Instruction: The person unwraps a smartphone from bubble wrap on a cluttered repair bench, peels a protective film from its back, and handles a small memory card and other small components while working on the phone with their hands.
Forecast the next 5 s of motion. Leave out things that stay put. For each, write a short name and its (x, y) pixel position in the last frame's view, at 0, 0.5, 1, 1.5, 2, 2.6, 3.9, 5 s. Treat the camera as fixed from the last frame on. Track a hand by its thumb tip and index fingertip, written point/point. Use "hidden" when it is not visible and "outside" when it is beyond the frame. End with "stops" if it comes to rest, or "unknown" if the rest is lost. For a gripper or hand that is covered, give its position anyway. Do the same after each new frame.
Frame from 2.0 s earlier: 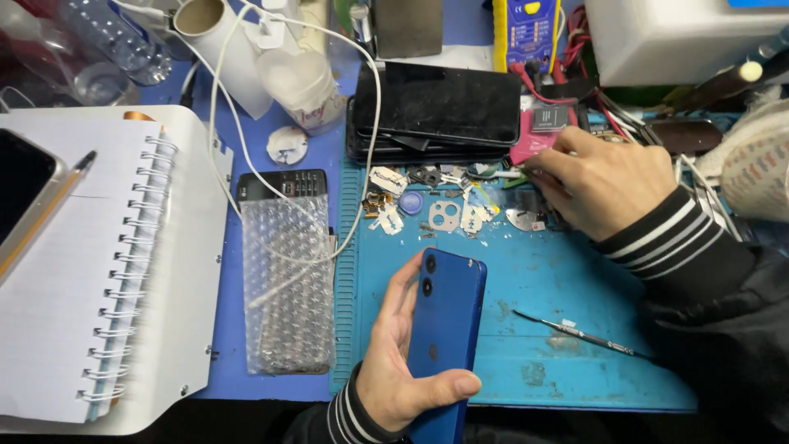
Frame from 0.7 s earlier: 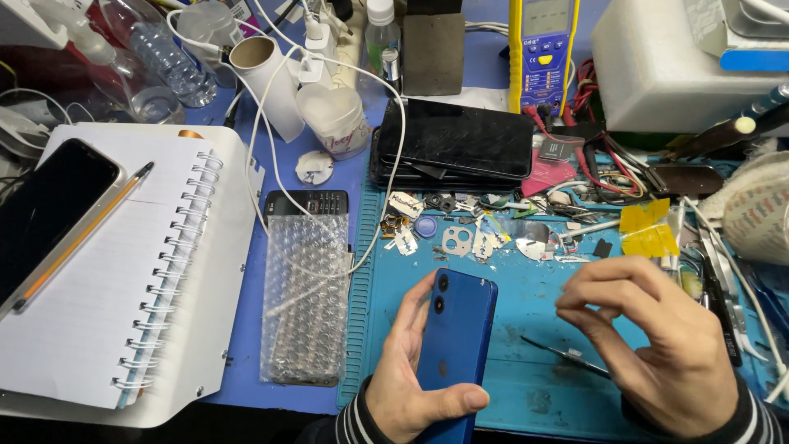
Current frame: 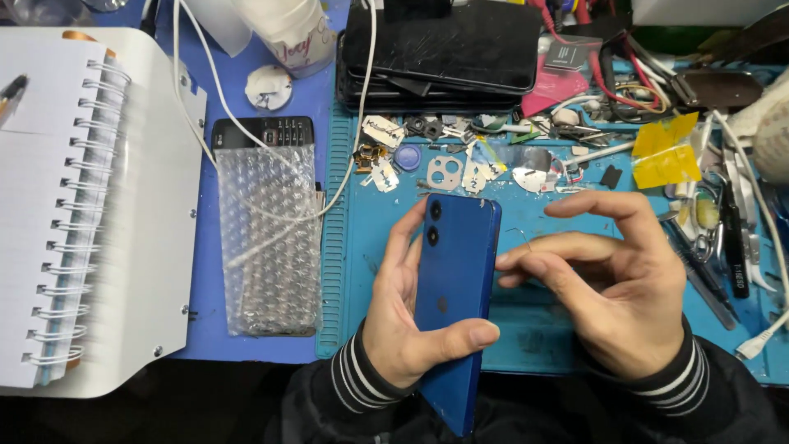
blue Motorola smartphone: (455, 308) (458, 306) (463, 307) (463, 307) (465, 308) (469, 306) (418, 299) (508, 277)
metal SIM ejector pin: hidden (527, 248) (517, 247) (514, 247) (509, 247) (517, 248) (542, 250) hidden
left hand: (485, 335)/(437, 196) (474, 319)/(454, 205) (478, 324)/(457, 207) (480, 324)/(455, 206) (482, 328)/(455, 210) (498, 332)/(450, 204) (395, 276)/(457, 209) (439, 261)/(436, 233)
right hand: (536, 265)/(565, 208) (531, 257)/(550, 249) (521, 251)/(558, 243) (524, 246)/(532, 240) (531, 239)/(516, 243) (543, 250)/(525, 242) (558, 259)/(566, 249) (509, 315)/(511, 247)

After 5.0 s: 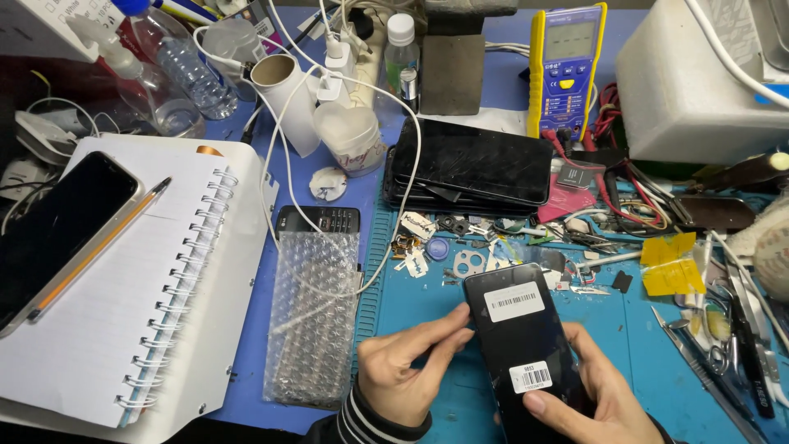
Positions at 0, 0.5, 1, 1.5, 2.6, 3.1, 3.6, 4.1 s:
blue Motorola smartphone: (528, 361) (528, 352) (530, 359) (524, 366) (533, 369) (528, 376) (555, 360) (542, 370)
left hand: (463, 337)/(461, 311) (466, 344)/(452, 294) (469, 343)/(452, 292) (454, 323)/(441, 301) (457, 339)/(447, 309) (449, 344)/(434, 330) (461, 335)/(442, 291) (454, 330)/(448, 313)
right hand: (529, 400)/(529, 333) (546, 396)/(525, 329) (547, 379)/(525, 314) (536, 407)/(530, 325) (544, 415)/(540, 333) (541, 422)/(534, 340) (565, 400)/(558, 325) (550, 412)/(544, 335)

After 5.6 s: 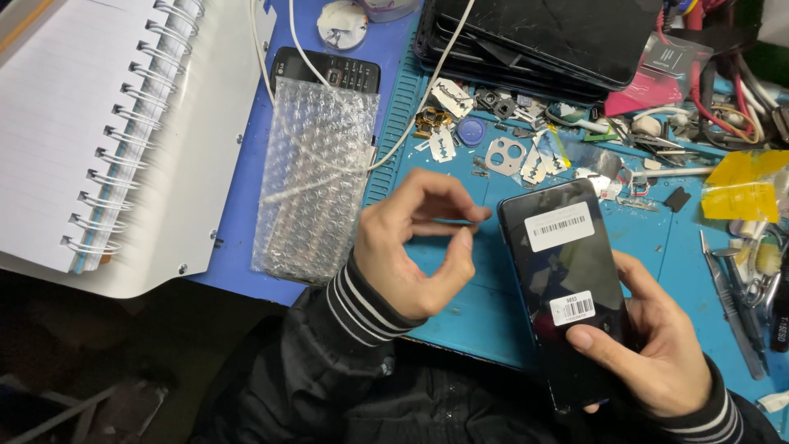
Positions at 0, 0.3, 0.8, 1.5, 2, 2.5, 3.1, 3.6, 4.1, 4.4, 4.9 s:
blue Motorola smartphone: (568, 294) (567, 292) (552, 280) (546, 290) (557, 277) (557, 277) (563, 275) (542, 267) (547, 262) (547, 261) (631, 252)
SIM card tray: hidden hidden hidden (482, 247) (489, 226) (481, 229) (488, 229) (483, 227) (487, 224) (490, 224) (490, 211)
left hand: (466, 242)/(461, 207) (499, 250)/(498, 218) (498, 251)/(504, 215) (478, 268)/(473, 241) (487, 217)/(478, 220) (479, 242)/(465, 241) (482, 245)/(471, 240) (481, 234)/(471, 237) (484, 226)/(467, 229) (487, 224)/(469, 229) (478, 219)/(463, 221)
right hand: (576, 338)/(586, 253) (572, 336)/(585, 250) (558, 322)/(568, 243) (555, 335)/(560, 254) (567, 324)/(578, 245) (573, 314)/(584, 246) (584, 305)/(590, 243) (560, 302)/(571, 238) (575, 283)/(575, 232) (575, 283)/(573, 231) (648, 284)/(653, 223)

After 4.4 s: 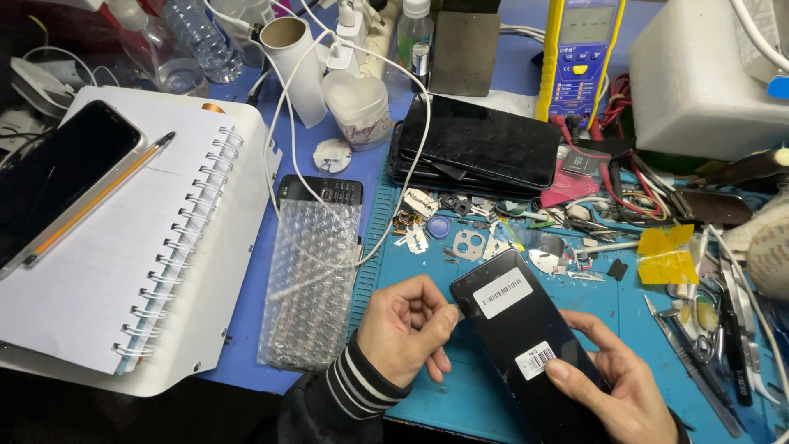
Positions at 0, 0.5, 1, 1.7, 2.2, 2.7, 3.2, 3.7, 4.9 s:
blue Motorola smartphone: (525, 345) (588, 329) (534, 382) (524, 366) stops
SIM card tray: (460, 314) (456, 304) (453, 306) (471, 315) (479, 325) (478, 322) (483, 311) (490, 319) (489, 326)
white SIM card: hidden (462, 298) (458, 301) (478, 311) (486, 323) (484, 319) (544, 257) hidden hidden
black microSD memory card: hidden (451, 306) (446, 306) (466, 315) (475, 323) (478, 318) (480, 312) hidden (480, 324)
left hand: (456, 315)/(444, 321) (446, 311)/(437, 314) (441, 314)/(432, 317) (462, 326)/(453, 326) (470, 343)/(460, 342) (471, 340)/(459, 343) (472, 328)/(461, 332) (480, 338)/(471, 338) (472, 334)/(469, 322)
right hand: (556, 365)/(547, 317) (612, 358)/(604, 302) (569, 406)/(555, 342) (529, 337)/(520, 305) (494, 332)/(484, 320) (496, 325)/(492, 317) (555, 258)/(564, 256) (503, 334)/(497, 279) (488, 342)/(499, 325)

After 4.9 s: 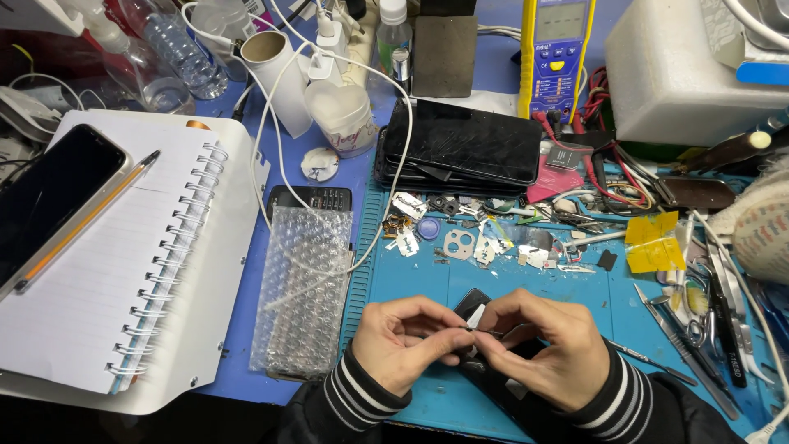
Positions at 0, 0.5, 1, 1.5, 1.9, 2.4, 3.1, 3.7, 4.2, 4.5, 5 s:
blue Motorola smartphone: (518, 376) (518, 376) (518, 376) (518, 376) (520, 366) (523, 360) (554, 370) (516, 371) (506, 370) stops
SIM card tray: (480, 331) (498, 285) (492, 305) (447, 291) (443, 287) (429, 285) (438, 299) (473, 341) (515, 268) (518, 259) (570, 241)
black microSD memory card: (470, 329) (445, 347) (419, 365) stops
black cracked phone screen: (462, 142) (462, 142) (462, 142) (462, 142) (462, 142) (462, 142) (462, 142) (462, 142) (462, 142) (463, 137) (473, 120)
left hand: (463, 340)/(460, 328) (443, 347)/(442, 344) (428, 334)/(417, 300) (428, 305)/(423, 285) (426, 299)/(420, 287) (412, 292)/(406, 275) (421, 302)/(423, 292) (457, 333)/(463, 324) (455, 205)/(488, 134) (446, 182)/(465, 114) (457, 164)/(482, 95)
right hand: (480, 347)/(489, 330) (510, 304)/(520, 282) (503, 319)/(506, 300) (497, 349)/(524, 289) (493, 399)/(526, 303) (507, 385)/(535, 302) (550, 392)/(525, 317) (506, 389)/(512, 283) (533, 275)/(529, 268) (534, 263)/(536, 256) (589, 250)/(593, 235)

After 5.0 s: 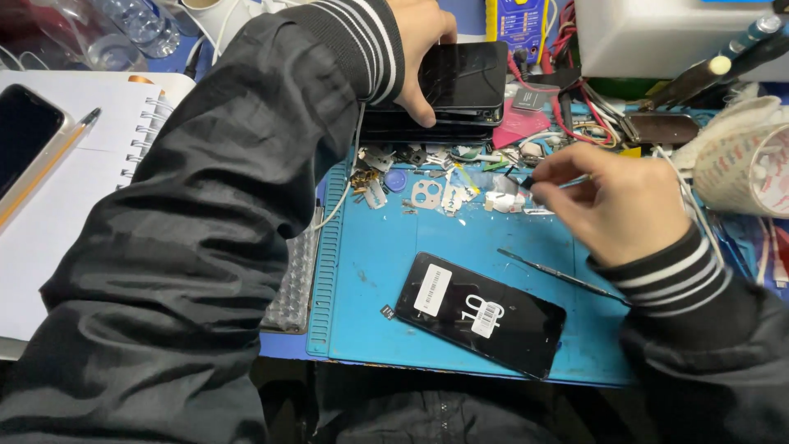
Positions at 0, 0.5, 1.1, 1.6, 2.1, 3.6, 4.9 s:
blue Motorola smartphone: (481, 314) (481, 314) (481, 314) (481, 314) (481, 314) (488, 272) (618, 278)
SIM card tray: (528, 184) (512, 99) (517, 100) hidden hidden hidden hidden
right hand: (546, 191)/(548, 175) (517, 92)/(526, 86) (532, 106)/(543, 79) (520, 130)/(537, 83) (492, 360)/(503, 296) (522, 256)/(453, 252) (655, 310)/(600, 223)

